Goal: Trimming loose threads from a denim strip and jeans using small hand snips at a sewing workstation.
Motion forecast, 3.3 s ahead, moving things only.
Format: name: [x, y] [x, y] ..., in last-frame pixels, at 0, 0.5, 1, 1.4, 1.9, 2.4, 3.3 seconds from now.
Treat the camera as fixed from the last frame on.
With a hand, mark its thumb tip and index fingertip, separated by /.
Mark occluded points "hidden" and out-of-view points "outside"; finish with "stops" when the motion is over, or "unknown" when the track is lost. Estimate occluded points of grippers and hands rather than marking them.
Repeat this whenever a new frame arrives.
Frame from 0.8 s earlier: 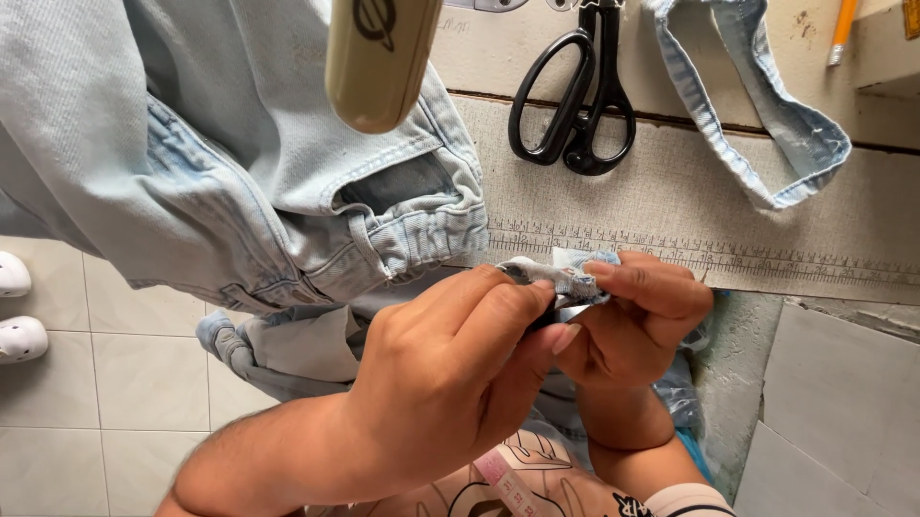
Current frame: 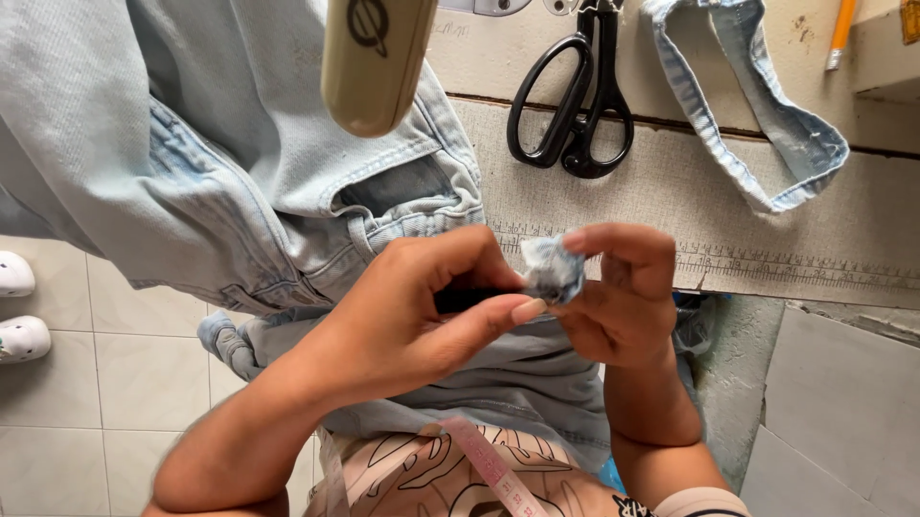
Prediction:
light blue denim strip: [552, 269] [558, 251] [563, 255] [550, 292] [569, 297] [541, 289] [537, 354]
small black thread snips: [471, 299] [498, 258] [425, 187] [269, 44] stops
left hand: [536, 306]/[491, 302] [548, 255]/[526, 252] [470, 185]/[407, 119] [560, 249]/[527, 254] [537, 254]/[514, 269] [494, 282]/[525, 258] [456, 436]/[397, 371]
right hand: [553, 302]/[549, 294] [571, 299]/[546, 269] [611, 260]/[581, 244] [579, 279]/[583, 226] [585, 330]/[592, 275] [614, 291]/[589, 275] [638, 347]/[620, 331]

